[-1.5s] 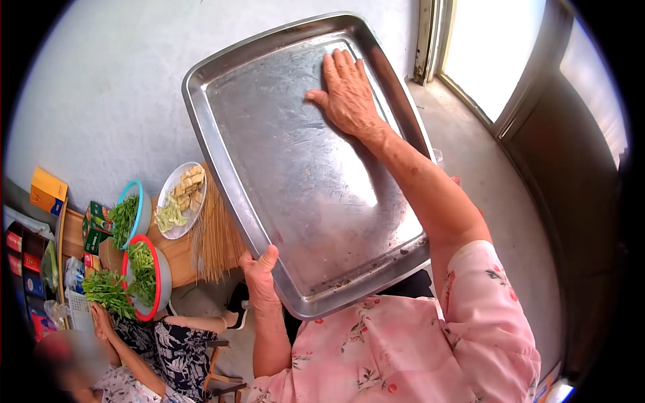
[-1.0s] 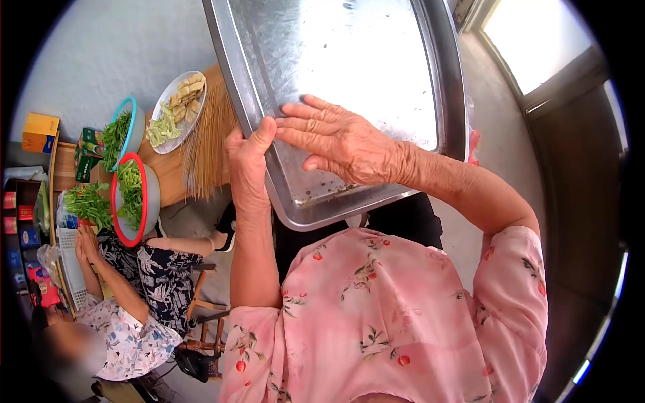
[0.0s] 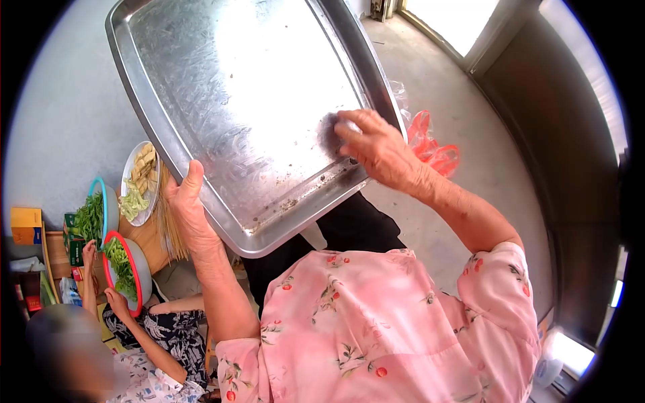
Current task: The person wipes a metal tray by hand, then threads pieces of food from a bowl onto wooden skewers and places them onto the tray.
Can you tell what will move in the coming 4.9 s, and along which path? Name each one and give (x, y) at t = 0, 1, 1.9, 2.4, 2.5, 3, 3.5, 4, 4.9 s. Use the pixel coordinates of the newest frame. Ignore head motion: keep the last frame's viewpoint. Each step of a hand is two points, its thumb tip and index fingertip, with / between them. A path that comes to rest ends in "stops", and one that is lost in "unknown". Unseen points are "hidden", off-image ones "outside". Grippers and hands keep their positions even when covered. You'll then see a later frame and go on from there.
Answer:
rectangular metal tray: (260, 106) (254, 90) (352, 49) (386, 62) (435, 76) (358, 96) (396, 84) (356, 47) (289, 50)
large red-rimmed bowl of sausages and fish balls: hidden (205, 149) (205, 149) (205, 149) (205, 149) (205, 149) (205, 149) (205, 146) (207, 135)
left hand: (195, 157)/(201, 145) (190, 121)/(189, 114) (317, 33)/outside (329, 58)/(338, 7) (327, 92)/(345, 7) (174, 153)/(199, 136) (224, 186)/(238, 185) (228, 194)/(225, 189) (223, 205)/(219, 199)
right hand: (344, 152)/(340, 128) (295, 128)/(288, 117) (461, 115)/(429, 104) (480, 137)/(446, 123) (474, 146)/(433, 131) (429, 171)/(417, 161) (442, 127)/(435, 132) (383, 64)/(381, 69) (297, 52)/(299, 57)

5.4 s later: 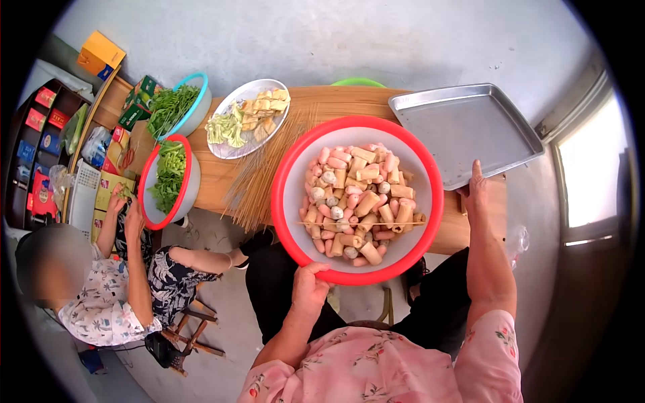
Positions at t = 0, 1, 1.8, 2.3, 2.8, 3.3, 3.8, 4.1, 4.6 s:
rectangular metal tray: (466, 134) (460, 136) (460, 136) (460, 136) (460, 136) (467, 145) (477, 143) (473, 149) (459, 139)
cleaver with pale handle: (464, 199) (476, 175) (488, 203) (464, 231) (451, 233) stops
right hand: (476, 158)/(469, 173) (463, 193)/(470, 188) (501, 235)/(497, 230) (498, 244)/(492, 242) (483, 215)/(479, 212) (483, 196)/(480, 196) (467, 186)/(464, 186) (451, 180)/(446, 172) (437, 175)/(428, 160)

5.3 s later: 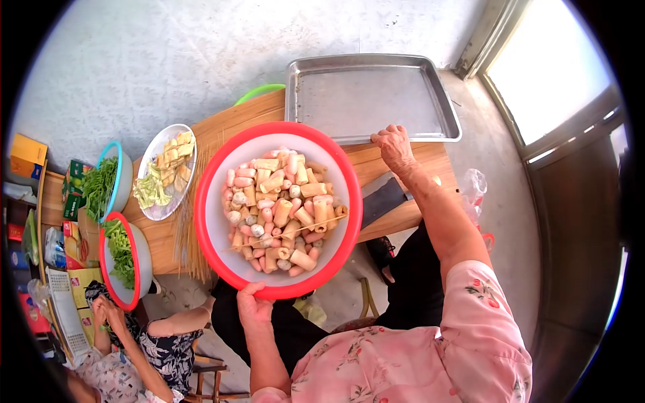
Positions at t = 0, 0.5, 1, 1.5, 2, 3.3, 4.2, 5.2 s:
rectangular metal tray: (370, 100) (365, 115) stops
clear plastic bag of green vegetables: (310, 309) (310, 309) (310, 309) (310, 309) (310, 309) (310, 309) (264, 339) (237, 358)
left hand: (261, 284)/(254, 266) (271, 279)/(266, 265) (277, 356)/(291, 349) (265, 341)/(262, 334) (266, 374)/(249, 374) (283, 374)/(270, 370) (265, 366)/(264, 361) (230, 377)/(228, 375)
right hand: (379, 143)/(375, 143) (377, 173)/(374, 159) (421, 202)/(420, 188) (428, 194)/(430, 186) (436, 191)/(437, 185) (427, 190)/(429, 182) (427, 190)/(428, 183) (351, 238)/(353, 217)

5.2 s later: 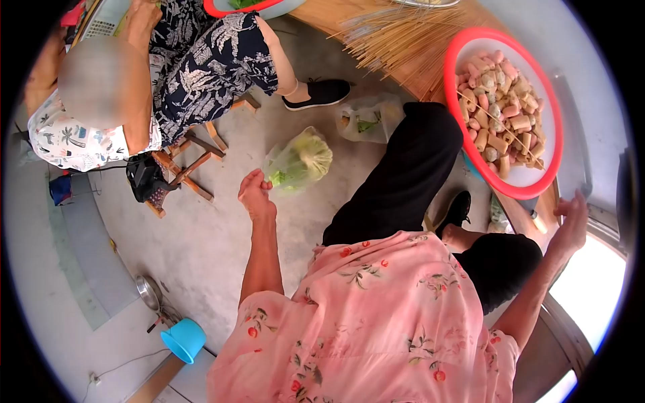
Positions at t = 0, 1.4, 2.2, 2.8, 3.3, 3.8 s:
clear plastic bag of green vegetables: (299, 161) (318, 159) stops
left hand: (260, 173)/(259, 170) (481, 179)/(487, 180) (489, 181)/(495, 181) (484, 184)/(490, 184) stops

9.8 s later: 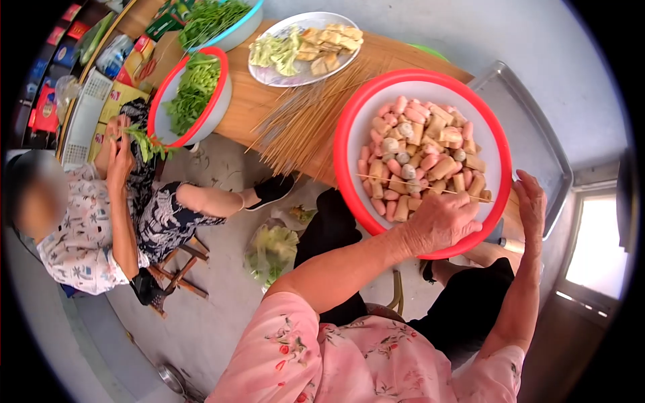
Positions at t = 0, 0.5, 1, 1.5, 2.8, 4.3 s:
wooden skewer: hidden hidden (294, 166) (281, 193) (422, 142) (397, 94)
wooden skewer: (421, 187) (421, 187) (421, 187) (421, 187) (421, 187) (434, 142)
left hand: (473, 225)/(473, 205) (271, 188)/(273, 188) (282, 182)/(285, 185) (267, 217)/(268, 222) (389, 170)/(389, 177) (386, 121)/(379, 111)
right hand: (517, 184)/(518, 172) (492, 192)/(493, 183) (485, 193)/(483, 184) (490, 195)/(490, 186) (454, 213)/(462, 195) (480, 204)/(474, 202)

